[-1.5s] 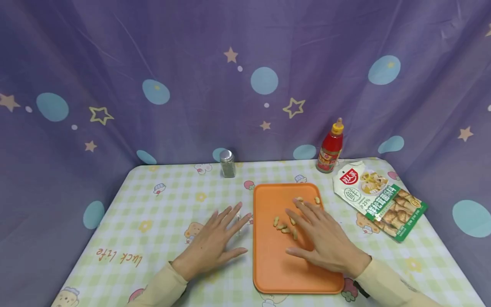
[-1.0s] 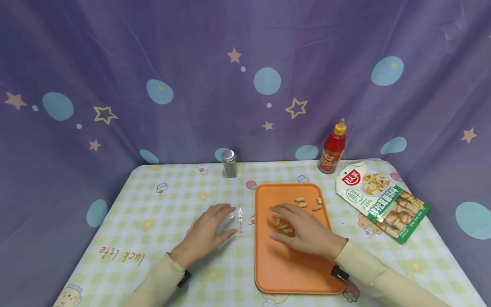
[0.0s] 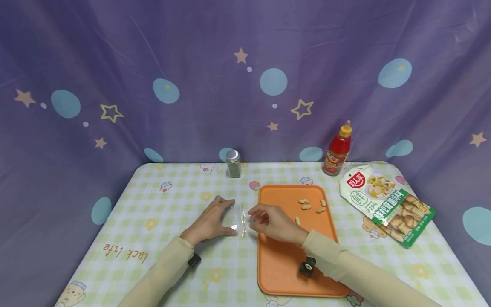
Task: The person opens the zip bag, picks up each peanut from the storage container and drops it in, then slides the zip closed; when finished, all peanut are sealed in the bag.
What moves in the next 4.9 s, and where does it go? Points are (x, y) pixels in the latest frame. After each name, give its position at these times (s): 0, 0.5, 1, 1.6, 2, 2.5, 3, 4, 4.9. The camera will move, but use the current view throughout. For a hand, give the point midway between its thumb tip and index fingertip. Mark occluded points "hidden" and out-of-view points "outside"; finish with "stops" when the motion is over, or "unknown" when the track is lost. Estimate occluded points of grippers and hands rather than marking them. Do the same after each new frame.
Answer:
small clear zip bag: (235, 220) (234, 221) (234, 220) (235, 219) (236, 223) (235, 222) (234, 221) (229, 208) (230, 211)
right hand: (243, 220) (238, 217) (236, 216) (236, 216) (233, 219) (232, 220) (231, 223) (228, 223) (232, 220)

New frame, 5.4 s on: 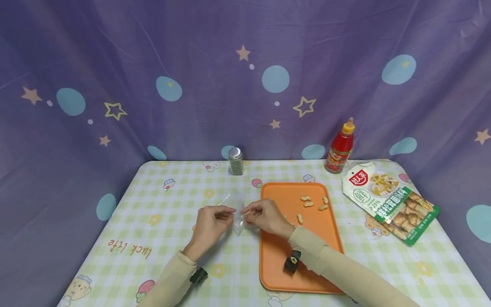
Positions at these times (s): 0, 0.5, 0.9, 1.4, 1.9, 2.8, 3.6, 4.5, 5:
left hand: (228, 215) (226, 213) (240, 211) (243, 213) (242, 212) (242, 214) (240, 213) (246, 213) (247, 213)
right hand: (238, 215) (242, 212) (242, 212) (241, 211) (244, 211) (238, 212) (240, 207) (241, 206) (263, 205)

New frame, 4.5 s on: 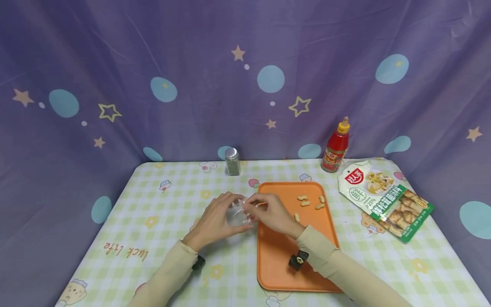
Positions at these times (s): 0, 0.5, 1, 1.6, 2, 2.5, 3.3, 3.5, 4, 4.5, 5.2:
peanut in shell: hidden hidden (295, 219) (296, 217) (295, 217) (277, 211) (253, 211) (252, 213) hidden hidden hidden
right hand: (238, 207) (260, 205) (286, 212) (290, 217) (289, 219) (272, 214) (246, 213) (247, 213) (264, 210) (288, 224) (292, 232)

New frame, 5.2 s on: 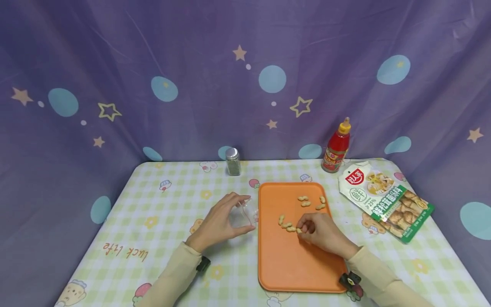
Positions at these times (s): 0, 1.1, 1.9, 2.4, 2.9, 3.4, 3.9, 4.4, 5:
peanut in shell: (299, 230) (260, 213) hidden hidden hidden hidden hidden hidden hidden
peanut in shell: (291, 229) (291, 229) (291, 229) (291, 229) (291, 229) (291, 229) (289, 232) (286, 228) (267, 216)
right hand: (293, 232) (253, 215) (245, 215) (258, 212) (278, 222) (284, 231) (283, 234) (281, 230) (261, 218)

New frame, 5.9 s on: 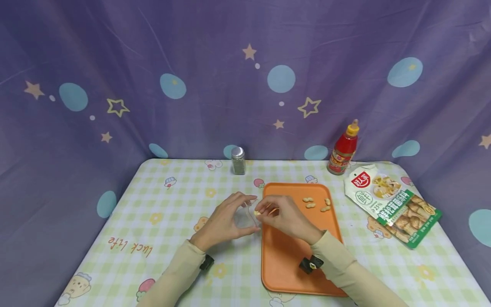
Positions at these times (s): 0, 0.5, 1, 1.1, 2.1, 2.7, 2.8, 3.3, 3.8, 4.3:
peanut in shell: hidden hidden hidden hidden (295, 224) (293, 226) (291, 226) (275, 217) (260, 211) (257, 212)

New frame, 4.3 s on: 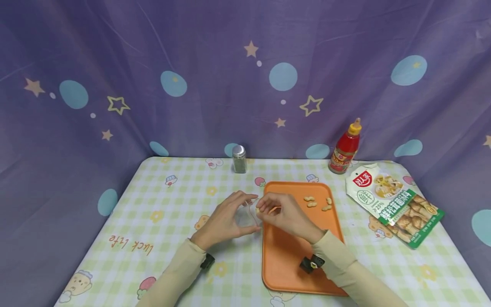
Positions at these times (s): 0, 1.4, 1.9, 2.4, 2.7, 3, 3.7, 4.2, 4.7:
peanut in shell: (286, 219) (286, 219) (287, 223) (285, 223) (284, 220) (277, 213) (261, 209) hidden hidden
right hand: (252, 212) (275, 219) (280, 224) (279, 226) (276, 222) (270, 215) (254, 212) (253, 212) (260, 213)

